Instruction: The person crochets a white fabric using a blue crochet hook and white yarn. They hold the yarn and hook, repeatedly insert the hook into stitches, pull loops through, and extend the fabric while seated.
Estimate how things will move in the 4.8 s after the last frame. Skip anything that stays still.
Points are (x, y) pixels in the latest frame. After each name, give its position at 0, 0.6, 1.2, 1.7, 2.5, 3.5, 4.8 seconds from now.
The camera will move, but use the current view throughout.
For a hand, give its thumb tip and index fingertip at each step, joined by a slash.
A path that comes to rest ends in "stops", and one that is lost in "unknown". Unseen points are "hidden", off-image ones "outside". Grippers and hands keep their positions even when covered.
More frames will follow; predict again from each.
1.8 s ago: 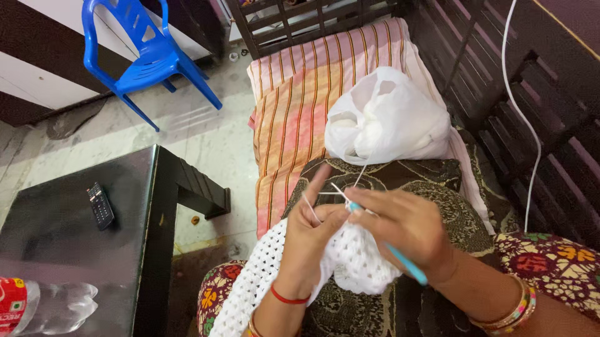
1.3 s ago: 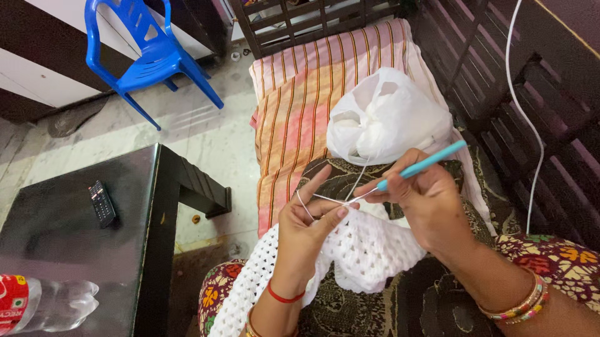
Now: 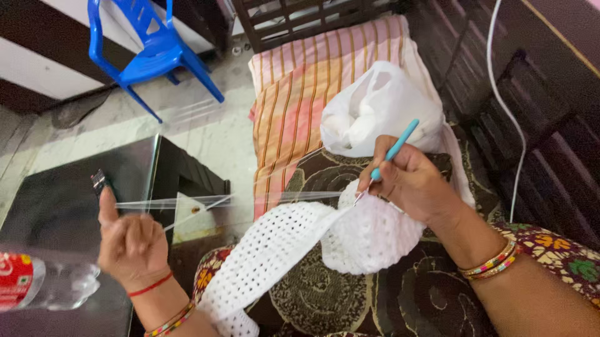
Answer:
blue crochet hook: (385, 162) (381, 165) (379, 170) (378, 170) (387, 155) (376, 198) (377, 156)
white crocheted fabric: (323, 229) (311, 239) (318, 240) (322, 241) (329, 234) (310, 227) (320, 226)
white yarn strand: (230, 199) (261, 208) (286, 199) (303, 204) (321, 173) (308, 176) (314, 181)
left hand: (125, 221)/(118, 193) (199, 205)/(205, 214) (242, 206)/(227, 190) (247, 208)/(275, 212) (333, 206)/(319, 152) (313, 194)/(311, 161) (326, 193)/(320, 170)
right hand: (387, 162)/(381, 167) (381, 166)/(378, 171) (377, 174)/(374, 176) (375, 176)/(374, 178) (373, 166)/(372, 167) (341, 203)/(343, 191) (362, 159)/(363, 164)

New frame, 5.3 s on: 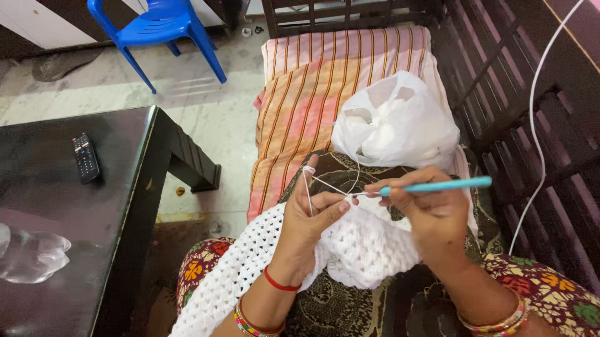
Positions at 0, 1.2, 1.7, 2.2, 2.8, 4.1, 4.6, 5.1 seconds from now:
blue crochet hook: (418, 188) (409, 209) (411, 220) (390, 234) (383, 232) (376, 237) (392, 220) (408, 187)
left hand: (346, 206)/(313, 163) (339, 214)/(338, 170) (348, 208)/(339, 181) (351, 211)/(342, 172) (354, 212)/(338, 173) (346, 206)/(336, 164) (354, 213)/(346, 195) (353, 210)/(327, 159)
right hand: (392, 189)/(395, 184) (375, 214)/(380, 210) (374, 213)/(376, 207) (366, 219)/(367, 215) (369, 218)/(364, 212) (361, 227)/(357, 219) (368, 212)/(370, 205) (380, 184)/(385, 185)

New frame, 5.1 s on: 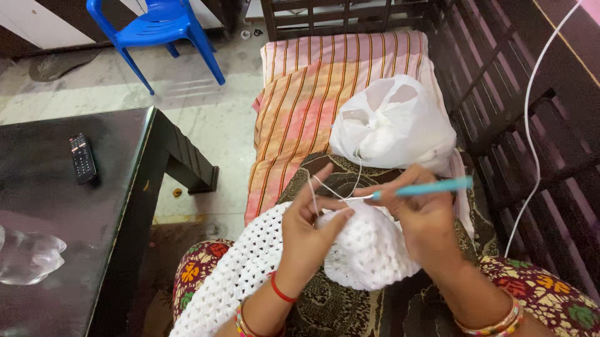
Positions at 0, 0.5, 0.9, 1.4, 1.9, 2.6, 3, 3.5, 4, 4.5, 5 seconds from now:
blue crochet hook: (409, 191) (421, 185) (409, 205) (379, 249) (401, 211) (386, 228) (422, 184) (406, 187) (405, 188) (410, 212) (410, 217)
white yarn strand: (326, 186) (331, 190) (335, 187) (331, 188) (334, 194) (333, 202) (333, 191) (330, 187) (328, 190) (324, 189) (318, 188)
left hand: (354, 213)/(328, 162) (347, 210)/(331, 171) (353, 225)/(349, 174) (350, 214)/(338, 167) (359, 221)/(347, 179) (353, 217)/(348, 205) (347, 210)/(335, 173) (342, 217)/(316, 155) (339, 220)/(315, 154) (335, 214)/(309, 154) (343, 208)/(294, 153)
right hand: (380, 188)/(385, 189) (408, 182)/(406, 182) (378, 203)/(381, 198) (359, 232)/(356, 225) (371, 208)/(373, 202) (370, 217)/(366, 212) (405, 182)/(403, 184) (395, 187)/(391, 191) (392, 194)/(390, 193) (372, 218)/(378, 213) (375, 212)/(377, 204)

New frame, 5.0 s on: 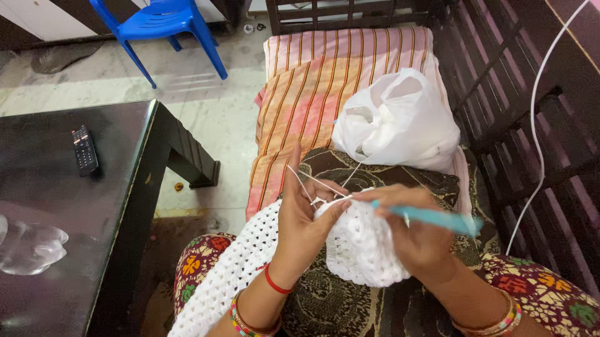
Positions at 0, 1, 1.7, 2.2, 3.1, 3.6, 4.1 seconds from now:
blue crochet hook: (414, 213) (385, 231) (408, 192) (404, 238) (421, 210) (396, 228) (390, 229)
white yarn strand: (321, 183) (329, 188) (331, 187) (331, 182) (333, 185) (326, 191) (336, 183)
left hand: (346, 203)/(296, 147) (356, 211)/(347, 169) (348, 218)/(344, 166) (344, 213)/(317, 152) (349, 209)/(325, 161) (355, 212)/(338, 169) (357, 215)/(336, 167)
right hand: (378, 207)/(381, 200) (362, 216)/(362, 210) (381, 193)/(387, 191) (369, 223)/(370, 225) (388, 204)/(388, 200) (374, 222)/(375, 213) (373, 216)/(374, 211)

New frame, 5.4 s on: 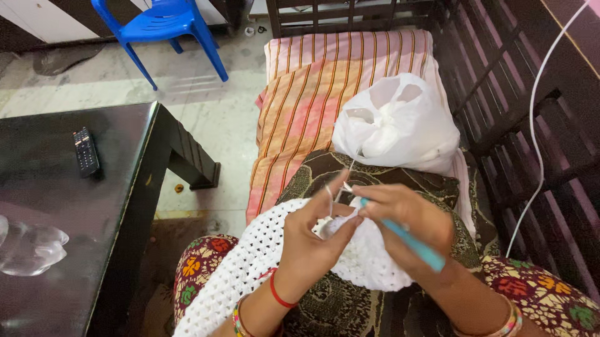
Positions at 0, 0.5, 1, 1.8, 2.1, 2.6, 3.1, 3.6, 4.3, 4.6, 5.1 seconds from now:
blue crochet hook: (394, 227) (415, 193) (424, 191) (401, 205) (394, 203) (403, 202) (401, 209) (403, 209) (396, 153) (414, 209) (438, 301)
white crocheted fabric: (345, 251) (343, 247) (337, 239) (330, 253) (338, 254) (338, 260) (341, 264) (353, 267) (379, 199) (374, 222) (366, 237)
white yarn strand: (334, 195) (339, 192) (332, 187) (274, 190) (239, 197) (285, 214) (322, 215) (323, 210) (301, 152) (337, 204) (385, 282)
left hand: (356, 221)/(342, 172) (355, 216)/(352, 179) (346, 207)/(330, 165) (212, 163)/(215, 140) (199, 177)/(208, 181) (215, 213)/(233, 237) (290, 232)/(280, 235) (348, 255)/(299, 177) (326, 158)/(313, 115) (353, 211)/(354, 182) (371, 284)/(415, 269)
right hand: (368, 214)/(371, 211) (389, 193)/(391, 192) (401, 189)/(404, 189) (398, 217)/(394, 217) (385, 210)/(382, 211) (394, 209)/(392, 212) (390, 213)/(388, 213) (388, 215)/(388, 216) (468, 169)/(468, 169) (449, 231)/(452, 211) (434, 245)/(406, 211)

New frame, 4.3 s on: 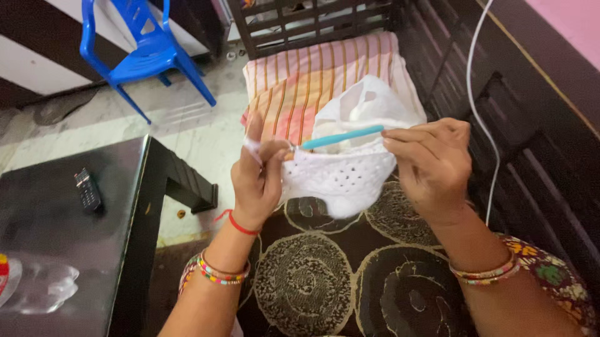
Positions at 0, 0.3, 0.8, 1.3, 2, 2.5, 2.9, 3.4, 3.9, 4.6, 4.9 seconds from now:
blue crochet hook: (336, 139) (364, 187) (388, 264) (384, 262) (340, 195) (342, 180) (401, 136) (353, 168) (344, 164) (353, 171) (346, 194)
white crocheted fabric: (323, 181) (335, 205) (331, 220) (326, 219) (322, 211) (333, 212) (349, 166) (326, 204) (306, 205) stops
white yarn strand: (253, 150) (298, 193) (342, 255) (340, 255) (284, 187) (297, 179) (340, 110) (297, 168) (282, 168) (289, 170) (292, 172)
left hand: (278, 152)/(255, 116) (314, 197)/(308, 171) (335, 259)/(363, 238) (332, 262)/(361, 238) (298, 195)/(273, 168) (320, 220)/(298, 165) (337, 156)/(355, 91) (314, 189)/(289, 144) (304, 196)/(275, 148) (303, 189)/(284, 153) (306, 193)/(290, 154)
right hand: (391, 144)/(390, 144) (405, 204)/(407, 186) (396, 220)/(371, 193) (363, 188)/(357, 169) (351, 218)/(328, 191) (326, 196)/(331, 192) (388, 146)/(387, 143) (337, 177)/(338, 175) (334, 171)/(333, 174) (330, 179)/(333, 175) (321, 198)/(317, 191)

